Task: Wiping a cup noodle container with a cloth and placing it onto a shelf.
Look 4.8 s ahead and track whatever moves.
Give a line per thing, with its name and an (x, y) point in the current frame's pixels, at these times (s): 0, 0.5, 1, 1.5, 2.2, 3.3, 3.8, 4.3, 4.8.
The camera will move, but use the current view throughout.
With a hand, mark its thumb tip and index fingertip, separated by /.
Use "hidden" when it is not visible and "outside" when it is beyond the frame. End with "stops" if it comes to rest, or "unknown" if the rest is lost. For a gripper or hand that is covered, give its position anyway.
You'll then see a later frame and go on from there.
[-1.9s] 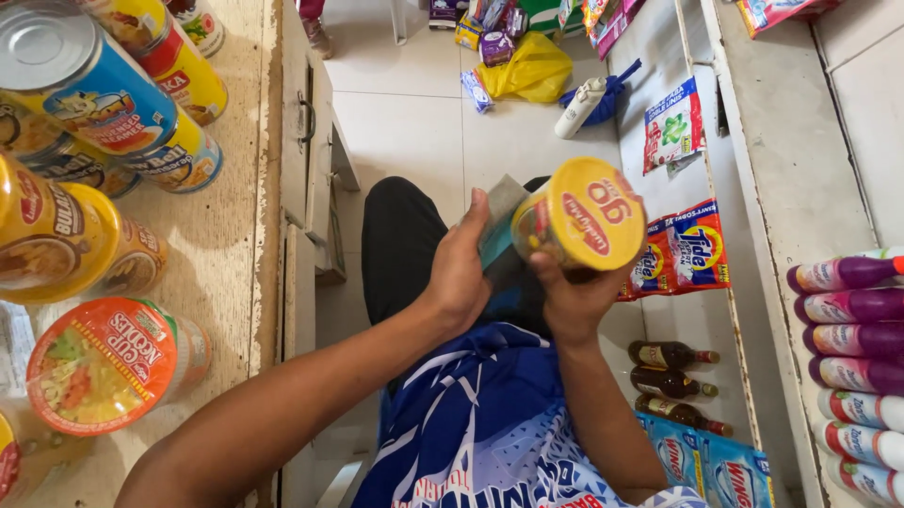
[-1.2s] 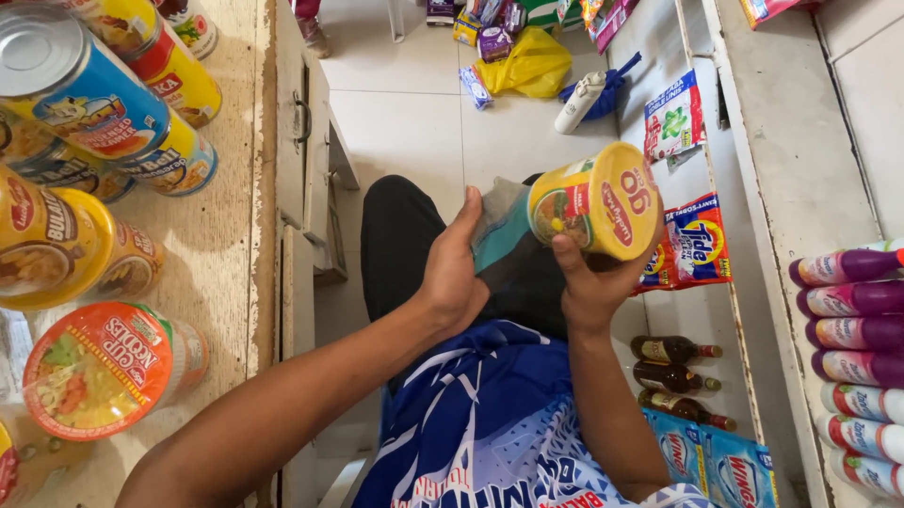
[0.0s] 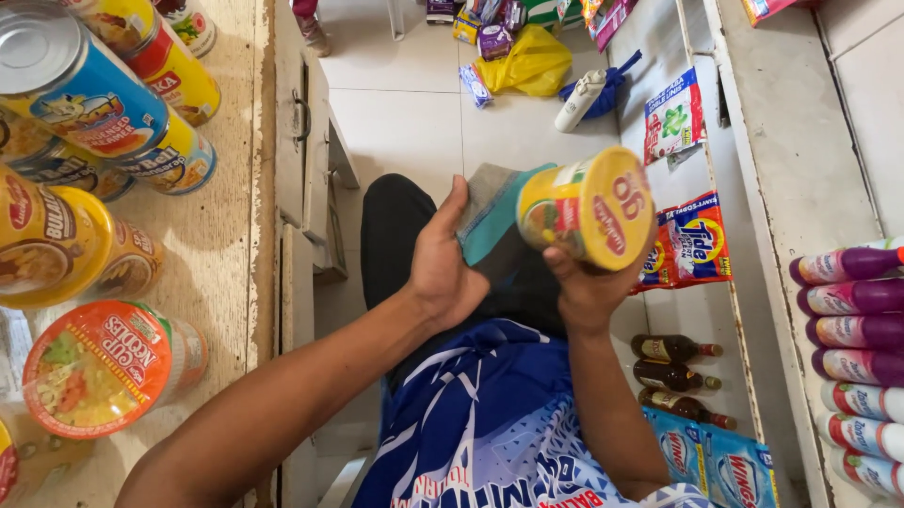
yellow Lucky Me Go Cup batchoy noodle cup: (588, 210) (599, 196) (548, 227) (561, 206) (548, 228) (563, 211) (551, 236) (545, 212) (548, 219)
gray and teal cloth: (494, 223) (506, 218) (490, 203) (495, 197) (487, 194) (499, 196) (492, 219) (478, 191) (487, 206)
left hand: (457, 171)/(509, 181) (472, 184)/(519, 183) (488, 191)/(533, 179) (496, 197)/(542, 190) (494, 199)/(544, 198) (503, 205)/(533, 187) (490, 197)/(534, 198) (492, 189)/(534, 193) (487, 197)/(528, 186)
right hand: (539, 251)/(649, 203) (544, 242)/(648, 195) (522, 281)/(563, 216) (509, 237)/(603, 185) (533, 274)/(564, 215) (525, 238)/(587, 191) (561, 264)/(571, 216) (564, 231)/(592, 190) (524, 265)/(587, 193)

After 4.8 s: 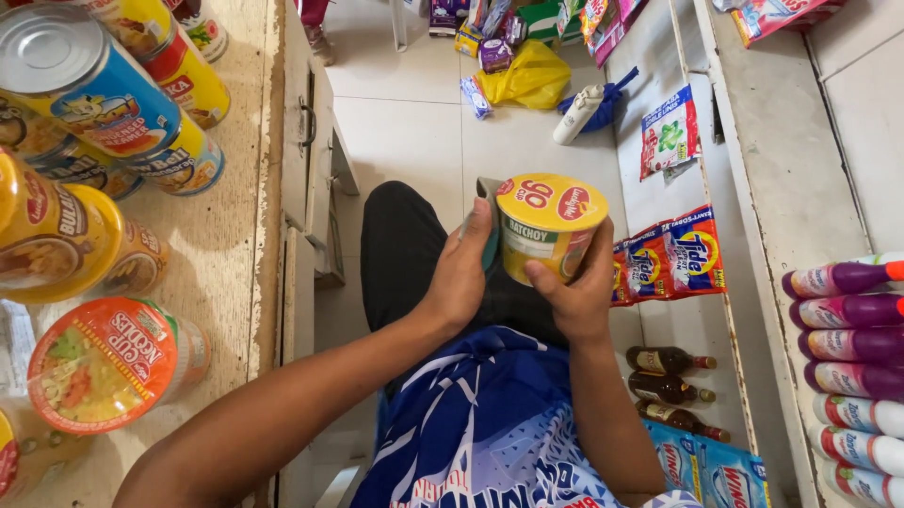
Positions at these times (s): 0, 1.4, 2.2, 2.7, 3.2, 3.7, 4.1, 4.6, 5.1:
left hand: (490, 203)/(530, 194) (484, 197)/(522, 190) (491, 201)/(534, 192) (488, 205)/(525, 188) (493, 198)/(528, 189) (491, 197)/(532, 201) (476, 194)/(508, 182) (477, 194)/(509, 180) (482, 190)/(517, 178)
right hand: (524, 271)/(586, 203) (520, 268)/(575, 203) (513, 263)/(593, 201) (516, 279)/(577, 210) (509, 261)/(590, 201) (506, 248)/(597, 198) (506, 253)/(589, 196) (514, 256)/(588, 198) (523, 266)/(582, 206)

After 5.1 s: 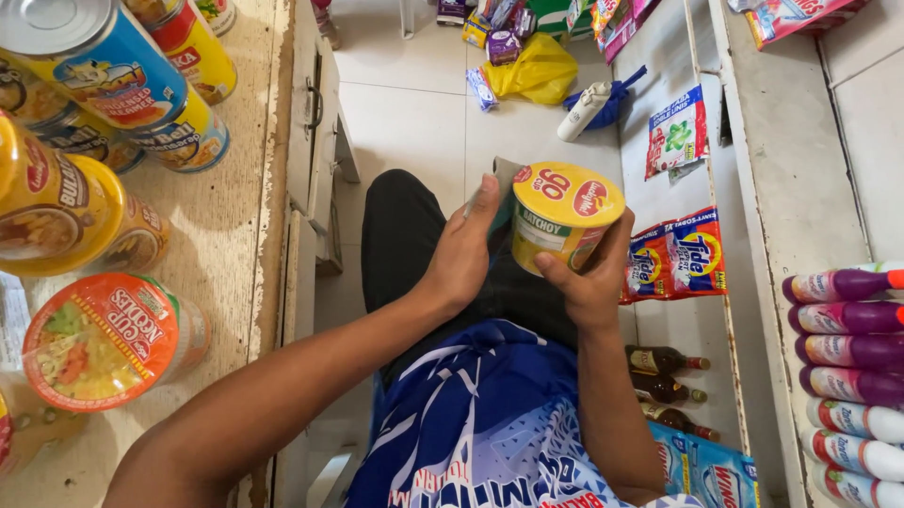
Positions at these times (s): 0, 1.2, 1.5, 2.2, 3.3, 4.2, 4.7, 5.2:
left hand: (500, 180)/(533, 170) (504, 192)/(540, 177) (508, 190)/(553, 192) (501, 173)/(551, 192) (503, 184)/(547, 191) (504, 188)/(539, 190) (501, 184)/(539, 192) (497, 187)/(532, 182)
right hand: (532, 261)/(594, 202) (553, 241)/(598, 192) (537, 267)/(590, 208) (579, 250)/(587, 199) (574, 260)/(605, 199) (559, 244)/(617, 186) (543, 245)/(616, 191) (549, 246)/(606, 187)

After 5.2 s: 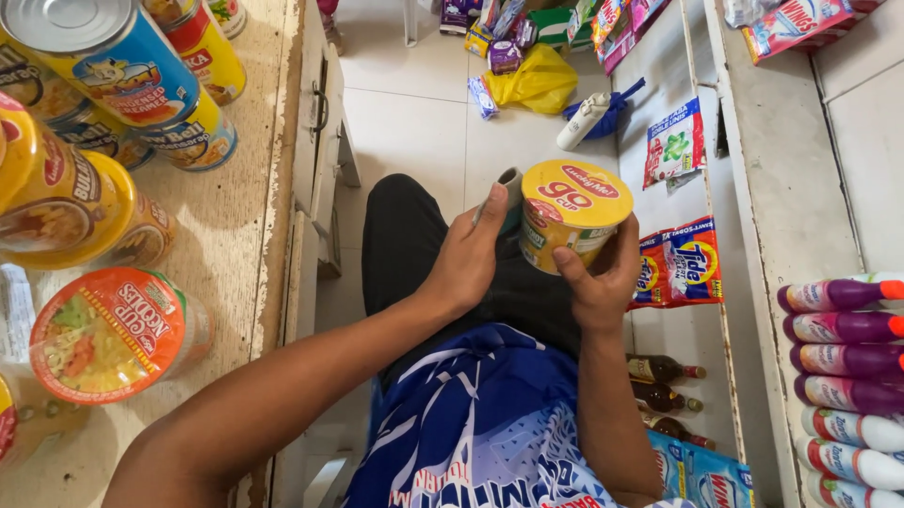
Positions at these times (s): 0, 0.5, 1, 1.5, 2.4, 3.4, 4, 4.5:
yellow Lucky Me Go Cup batchoy noodle cup: (573, 214) (571, 218) (563, 228) (571, 239) (578, 216) (566, 232) (567, 228) (570, 221)
right hand: (551, 250)/(607, 194) (548, 254)/(602, 197) (548, 267)/(592, 204) (600, 263)/(588, 215) (549, 252)/(617, 199) (560, 269)/(584, 213) (565, 261)/(585, 209) (578, 239)/(609, 189)

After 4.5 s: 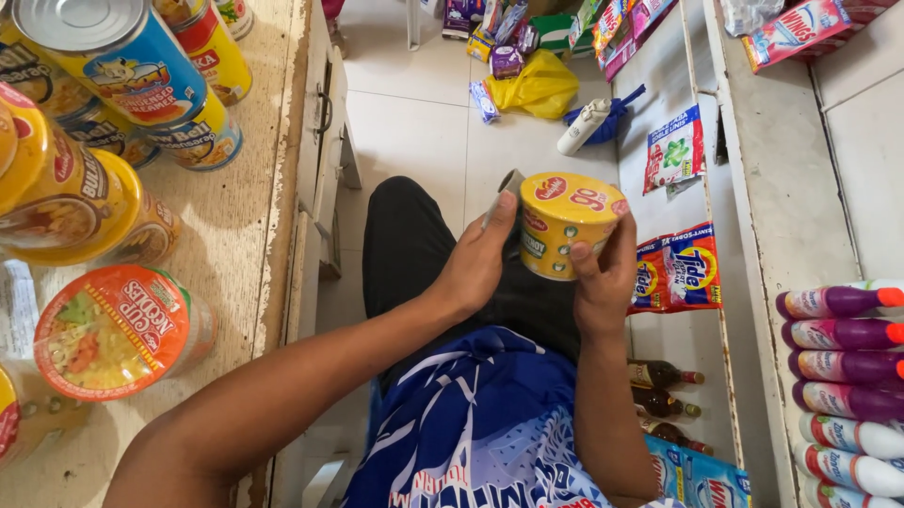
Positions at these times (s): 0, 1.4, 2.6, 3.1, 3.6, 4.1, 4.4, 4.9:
left hand: (514, 196)/(544, 194) (515, 198)/(545, 197) (531, 200)/(558, 192) (524, 198)/(558, 206) (504, 194)/(545, 218) (524, 196)/(553, 188) (515, 201)/(547, 198) (517, 205)/(548, 190)
right hand: (577, 242)/(608, 193) (562, 254)/(617, 190) (565, 250)/(603, 198) (569, 260)/(594, 208) (553, 259)/(582, 205) (548, 248)/(599, 197) (546, 268)/(585, 208) (549, 251)/(598, 200)

